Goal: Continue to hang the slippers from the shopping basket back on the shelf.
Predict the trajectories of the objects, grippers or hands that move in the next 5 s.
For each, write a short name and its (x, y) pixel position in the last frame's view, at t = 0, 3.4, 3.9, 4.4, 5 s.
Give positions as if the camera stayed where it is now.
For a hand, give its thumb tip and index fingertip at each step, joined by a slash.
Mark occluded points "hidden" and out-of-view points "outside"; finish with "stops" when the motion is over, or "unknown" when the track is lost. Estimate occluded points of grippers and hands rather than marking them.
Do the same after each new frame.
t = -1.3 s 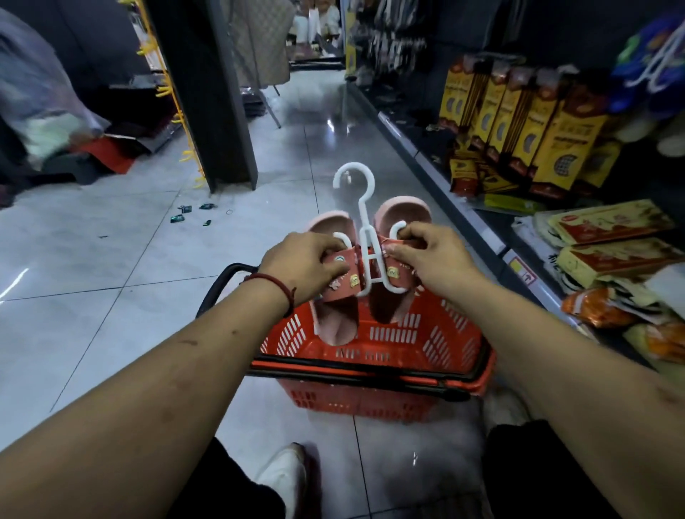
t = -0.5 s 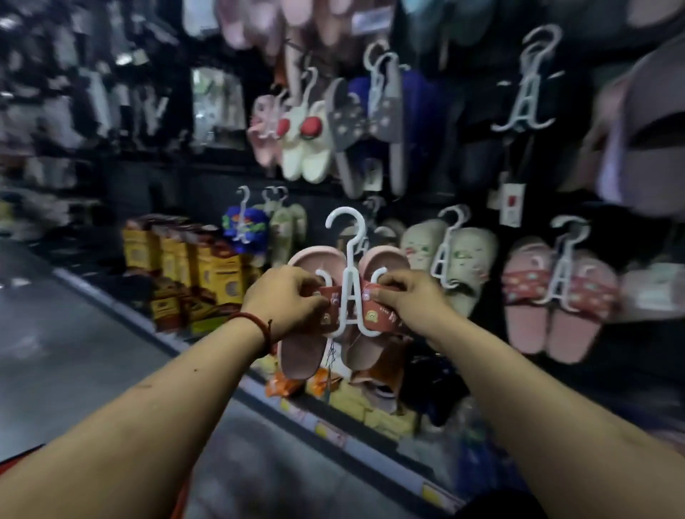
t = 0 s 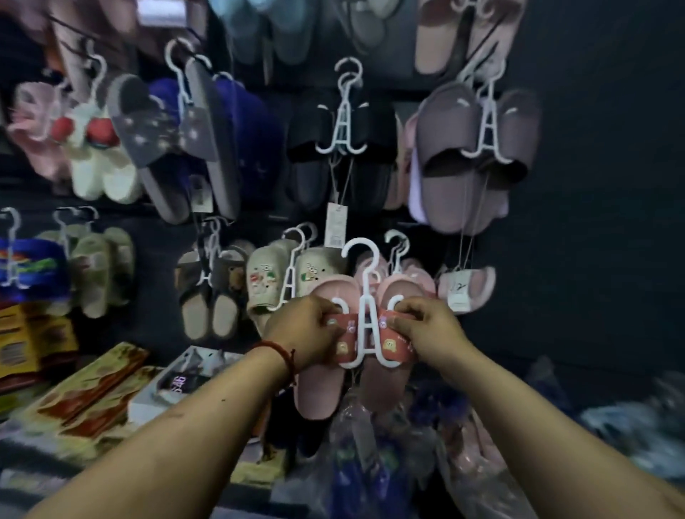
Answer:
pink slippers with red cartoon straps on a white hanger: (364, 340) (392, 330) (392, 330) (391, 325) (398, 317)
left hand: (339, 325)/(331, 336) (365, 255)/(362, 244) unknown
right hand: (387, 317)/(392, 324) (423, 267)/(423, 257) unknown

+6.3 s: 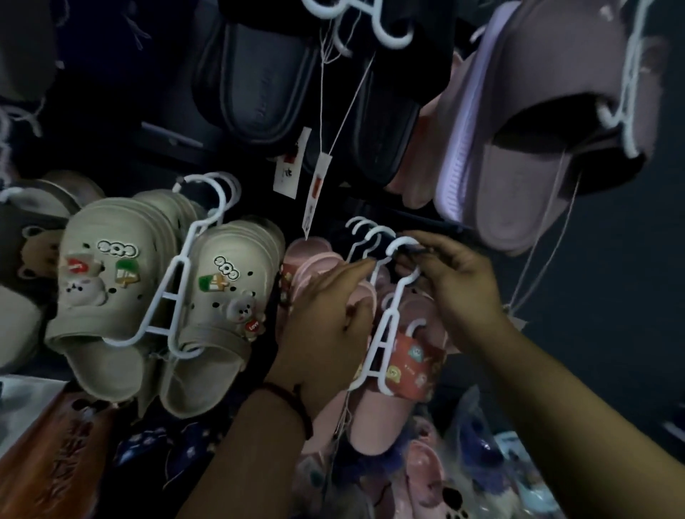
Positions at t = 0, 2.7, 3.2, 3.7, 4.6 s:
pink slippers with red cartoon straps on a white hanger: (377, 358) (376, 367) (376, 367) (383, 371) (357, 362)
left hand: (362, 295)/(370, 257) (359, 264)/(370, 229) (376, 243)/(389, 222) (393, 257)/(404, 232) (278, 305)/(277, 263)
right hand: (416, 255)/(406, 242) (389, 250)/(388, 253) (421, 248)/(411, 237) (431, 252)/(420, 244) (377, 289)/(387, 267)

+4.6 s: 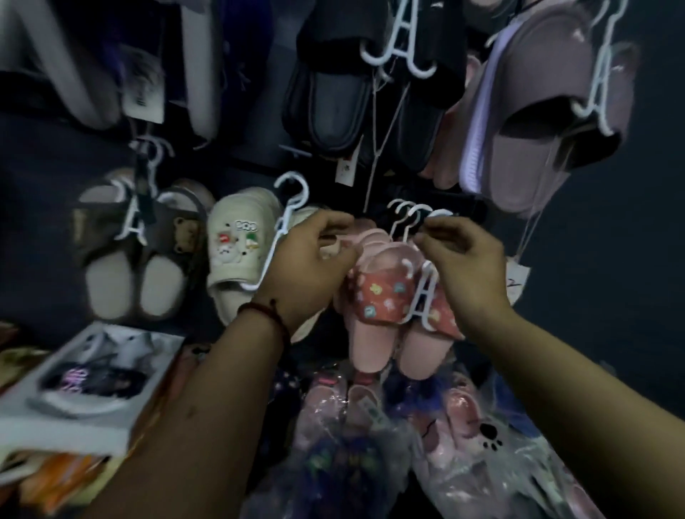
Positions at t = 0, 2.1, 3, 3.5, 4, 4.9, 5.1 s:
left hand: (359, 247)/(358, 222) (280, 198)/(282, 175) (280, 189)/(283, 178) (278, 190)/(283, 178) (269, 156)/(267, 126) outside outside
right hand: (419, 237)/(424, 224) (307, 184)/(298, 187) (303, 176)/(294, 176) (300, 180)/(286, 176) (323, 173)/(321, 159) outside outside

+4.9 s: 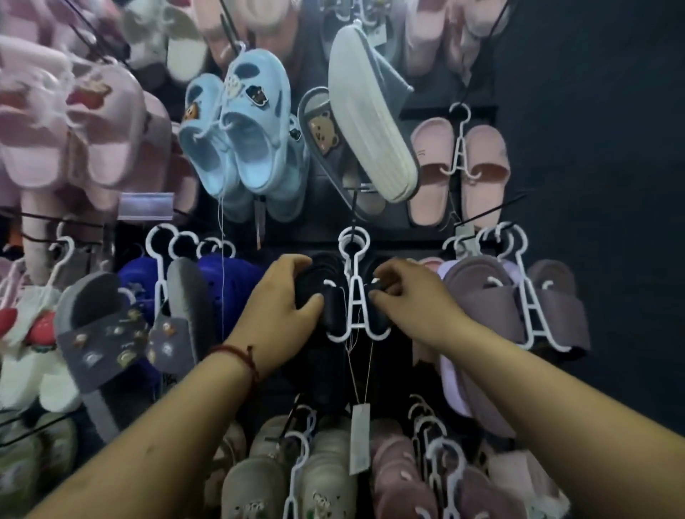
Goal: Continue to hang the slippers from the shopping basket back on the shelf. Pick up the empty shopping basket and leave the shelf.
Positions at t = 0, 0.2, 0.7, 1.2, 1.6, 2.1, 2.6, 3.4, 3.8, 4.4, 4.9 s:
left hand: (321, 297)/(314, 265) (333, 279)/(319, 246) (341, 286)/(327, 265) (331, 278)/(323, 265) (332, 278)/(322, 264) (302, 328)/(280, 282) outside unknown
right hand: (372, 293)/(374, 278) (369, 274)/(380, 250) (359, 273)/(372, 254) (357, 258)/(359, 257) (358, 257)/(361, 258) (353, 305)/(369, 270) outside unknown

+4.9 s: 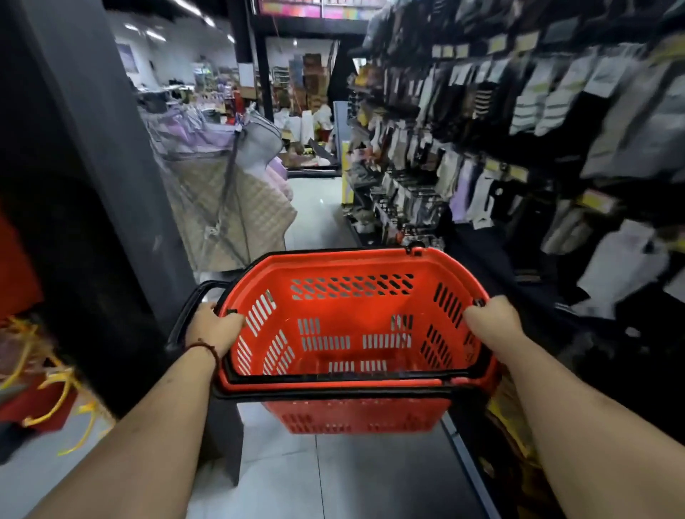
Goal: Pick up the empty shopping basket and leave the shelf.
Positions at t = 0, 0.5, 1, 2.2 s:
red shopping basket with black handles: (356, 334) (332, 210) (334, 185) (330, 243)
left hand: (243, 319)/(235, 318) (276, 207)/(274, 202) (295, 185)/(293, 180) (308, 240)/(300, 244)
right hand: (469, 316)/(479, 316) (389, 206)/(402, 208) (368, 178)/(376, 181) (352, 236)/(357, 233)

